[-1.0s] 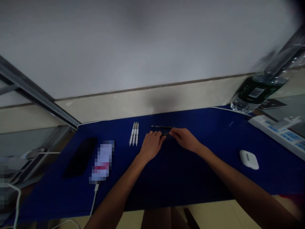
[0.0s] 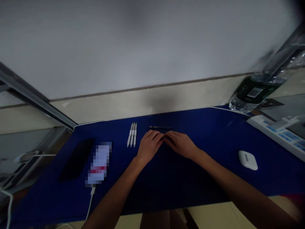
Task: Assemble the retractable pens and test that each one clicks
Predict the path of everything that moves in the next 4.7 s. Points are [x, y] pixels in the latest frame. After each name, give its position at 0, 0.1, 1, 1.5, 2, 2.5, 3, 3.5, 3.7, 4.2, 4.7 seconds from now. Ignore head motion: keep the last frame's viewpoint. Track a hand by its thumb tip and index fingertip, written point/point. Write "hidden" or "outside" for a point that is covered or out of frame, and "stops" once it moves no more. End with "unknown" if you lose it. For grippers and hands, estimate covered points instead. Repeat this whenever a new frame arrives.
black retractable pen: [164, 135] [163, 134] [187, 126] [184, 127] [185, 129] [186, 132] [185, 130] [186, 129] [188, 129] [188, 129] [190, 127]
left hand: [162, 138]/[165, 134] [158, 135]/[161, 128] [162, 136]/[156, 147] [164, 138]/[158, 146] stops
right hand: [166, 140]/[164, 138] [167, 137]/[165, 135] [199, 111]/[194, 127] [195, 112]/[193, 124] [195, 113]/[194, 125] [195, 115]/[196, 125] [196, 117]/[195, 125] [198, 117]/[197, 126] [199, 117]/[198, 126] [200, 116]/[200, 125] [199, 114]/[200, 124]

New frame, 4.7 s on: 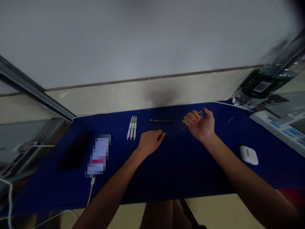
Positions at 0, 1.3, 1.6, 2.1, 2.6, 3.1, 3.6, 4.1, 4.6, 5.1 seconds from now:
black retractable pen: [192, 121] [192, 125] [193, 125] [191, 125] stops

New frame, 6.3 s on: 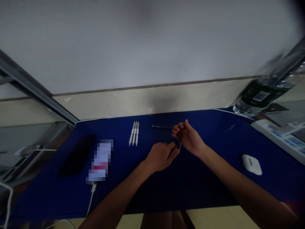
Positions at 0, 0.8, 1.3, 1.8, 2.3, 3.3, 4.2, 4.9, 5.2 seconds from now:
black retractable pen: [181, 137] [167, 129] [160, 134] [160, 135] [154, 136] [146, 132] stops
left hand: [179, 150]/[174, 152] [161, 134]/[162, 129] [164, 137]/[163, 132] [169, 142]/[163, 136] [160, 141]/[158, 137] [146, 141]/[149, 136] [147, 138]/[146, 141] stops
right hand: [186, 119]/[184, 129] [182, 122]/[175, 124] [168, 138]/[161, 134] [168, 139]/[161, 132] [167, 139]/[161, 136] [168, 138]/[163, 141] stops

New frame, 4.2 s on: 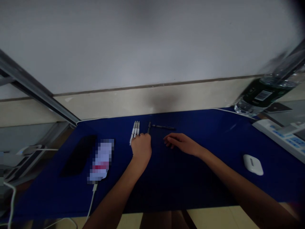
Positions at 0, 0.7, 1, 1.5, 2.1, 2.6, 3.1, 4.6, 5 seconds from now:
black retractable pen: [148, 131] [148, 131] [147, 132] [143, 131] [141, 131] stops
black retractable pen: [164, 127] [164, 127] [164, 127] [164, 127] [164, 127] [164, 127] [164, 127] [165, 134] [167, 137]
left hand: [148, 138]/[146, 141] [147, 139]/[145, 140] [147, 139]/[144, 140] [146, 139]/[143, 142] [142, 139]/[139, 141] [142, 138]/[137, 139] [142, 138]/[136, 140] [161, 137]/[163, 132] [163, 139]/[165, 135]
right hand: [168, 139]/[164, 141] [168, 139]/[164, 142] [168, 139]/[164, 142] [168, 139]/[164, 142] [168, 139]/[163, 141] [168, 139]/[163, 141] [169, 138]/[164, 141] [171, 135]/[167, 133] [170, 140]/[166, 140]

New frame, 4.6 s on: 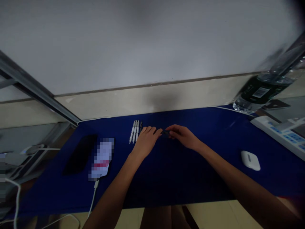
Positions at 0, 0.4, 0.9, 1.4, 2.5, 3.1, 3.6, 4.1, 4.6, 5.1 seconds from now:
black retractable pen: [164, 132] [166, 134] [166, 134] [167, 133] [167, 131] [167, 131] [166, 130] [166, 130] [179, 125] [185, 121]
thin pen ink refill: hidden hidden hidden hidden hidden hidden hidden hidden [171, 127] [177, 124]
left hand: [160, 134]/[162, 130] [162, 137]/[164, 133] [164, 136]/[165, 133] [164, 135]/[166, 134] [165, 134]/[164, 133] [165, 134]/[164, 133] [164, 132]/[163, 133] [164, 132]/[163, 133] [161, 131]/[159, 136] [160, 130]/[157, 136]
right hand: [170, 133]/[166, 131] [169, 138]/[165, 138] [169, 137]/[169, 135] [169, 134]/[170, 135] [170, 130]/[167, 130] [171, 129]/[167, 130] [171, 130]/[167, 128] [170, 131]/[168, 129] [178, 122]/[176, 124] [183, 119]/[183, 118]

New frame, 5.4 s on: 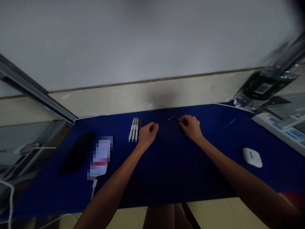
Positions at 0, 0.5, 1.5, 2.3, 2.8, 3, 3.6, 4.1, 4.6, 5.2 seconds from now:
thin pen ink refill: [173, 118] [174, 118] [160, 123] [166, 125] stops
left hand: [158, 124]/[154, 132] [159, 124]/[156, 132] [158, 123]/[159, 127] [159, 124]/[156, 132] stops
right hand: [181, 122]/[180, 121] [184, 115]/[181, 117] [177, 120]/[176, 124] [175, 121]/[175, 128] [173, 124]/[172, 127] [174, 122]/[177, 131] [174, 123]/[174, 128] [173, 124]/[173, 126] stops

